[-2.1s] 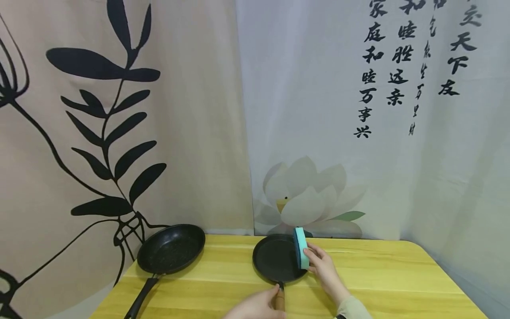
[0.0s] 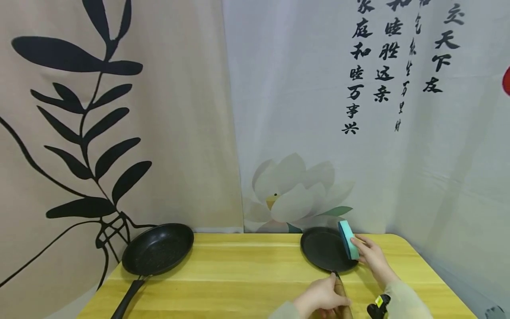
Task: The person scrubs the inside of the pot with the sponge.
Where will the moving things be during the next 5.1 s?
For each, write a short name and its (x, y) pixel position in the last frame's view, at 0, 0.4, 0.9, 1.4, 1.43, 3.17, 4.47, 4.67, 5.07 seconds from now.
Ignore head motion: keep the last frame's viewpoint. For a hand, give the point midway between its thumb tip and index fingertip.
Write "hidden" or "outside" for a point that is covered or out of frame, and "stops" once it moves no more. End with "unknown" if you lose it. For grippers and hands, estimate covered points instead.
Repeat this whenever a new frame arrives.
turquoise sponge: (348, 240) (343, 236) (306, 229) (266, 232) (263, 232) (194, 247) (211, 252) (220, 252) (240, 254)
deep black frying pan with black handle: (158, 250) (158, 250) (158, 250) (158, 250) (158, 250) (158, 250) (186, 250) (195, 251) (214, 251)
left hand: (338, 287) (313, 278) (264, 279) (217, 277) (213, 276) (129, 287) (162, 295) (171, 295) (193, 297)
right hand: (349, 237) (343, 233) (305, 225) (264, 228) (262, 228) (190, 248) (209, 255) (218, 256) (237, 258)

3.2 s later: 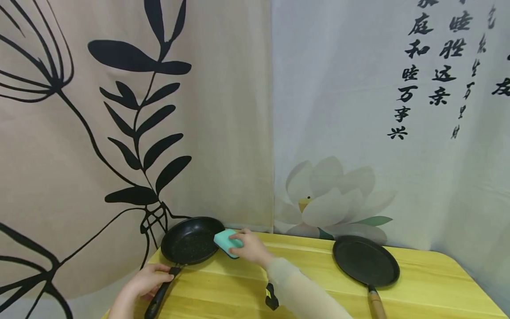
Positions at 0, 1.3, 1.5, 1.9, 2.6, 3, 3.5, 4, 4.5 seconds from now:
turquoise sponge: (227, 242) (244, 249) (252, 250) (272, 254) (297, 258) (298, 257) (306, 254) stops
deep black frying pan with black handle: (194, 241) (220, 244) (228, 246) (247, 249) (271, 252) (273, 253) (281, 252) stops
left hand: (168, 273) (197, 285) (206, 287) (226, 291) (255, 295) (259, 297) (274, 298) stops
right hand: (224, 243) (241, 252) (250, 254) (270, 258) (294, 262) (294, 262) (301, 258) stops

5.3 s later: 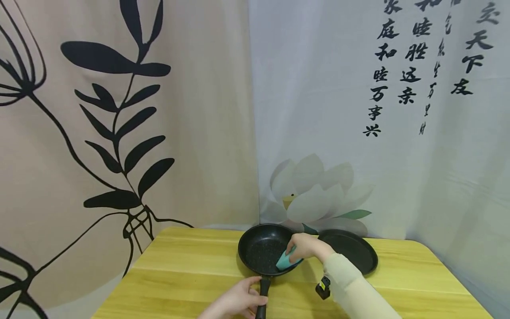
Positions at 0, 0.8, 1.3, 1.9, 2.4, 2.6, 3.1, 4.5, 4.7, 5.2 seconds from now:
turquoise sponge: (288, 261) (283, 264) (281, 266) (273, 266) (266, 264) (263, 263) (258, 259) (253, 254) (253, 254) (252, 249)
right hand: (284, 258) (278, 262) (272, 264) (262, 264) (254, 261) (252, 258) (248, 253) (243, 245) stops

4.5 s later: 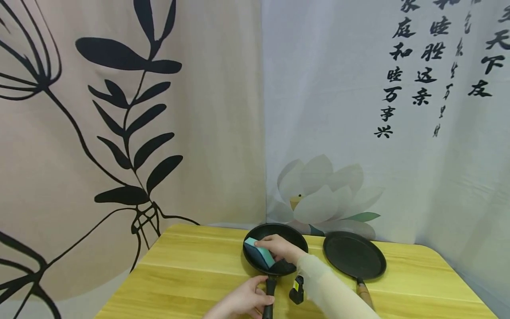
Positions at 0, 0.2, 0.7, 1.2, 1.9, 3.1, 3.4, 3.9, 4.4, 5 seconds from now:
turquoise sponge: (260, 253) (259, 253) (258, 249) (260, 244) (268, 235) (281, 241) (284, 243) (289, 247) (291, 249) (299, 254)
right hand: (250, 245) (250, 245) (250, 241) (252, 236) (264, 232) (280, 244) (282, 245) (284, 247) (286, 249) (290, 253)

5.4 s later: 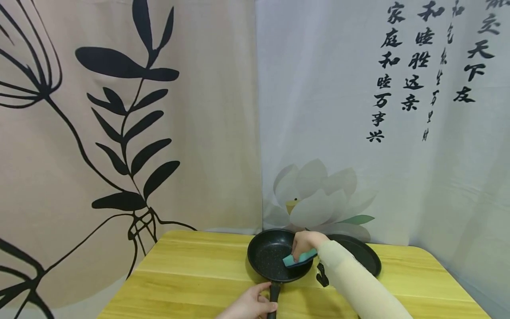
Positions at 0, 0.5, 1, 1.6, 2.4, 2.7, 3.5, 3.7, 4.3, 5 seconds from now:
turquoise sponge: (299, 259) (300, 261) (301, 263) (297, 265) (291, 266) (290, 267) (285, 268) (284, 267) (277, 265) (270, 263)
right hand: (290, 258) (291, 259) (292, 262) (286, 265) (280, 264) (280, 263) (275, 263) (274, 263) (267, 260) (261, 256)

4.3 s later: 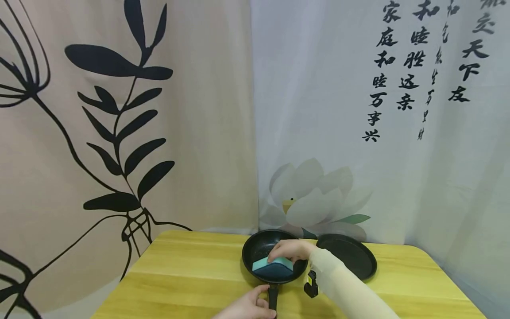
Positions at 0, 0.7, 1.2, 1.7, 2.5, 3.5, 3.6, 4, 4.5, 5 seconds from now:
turquoise sponge: (273, 266) (266, 264) (262, 261) (260, 258) (259, 252) (262, 245) (263, 245) (268, 245) (274, 248) (279, 251)
right hand: (263, 261) (256, 257) (254, 255) (250, 251) (249, 247) (257, 242) (258, 242) (263, 244) (269, 246) (272, 250)

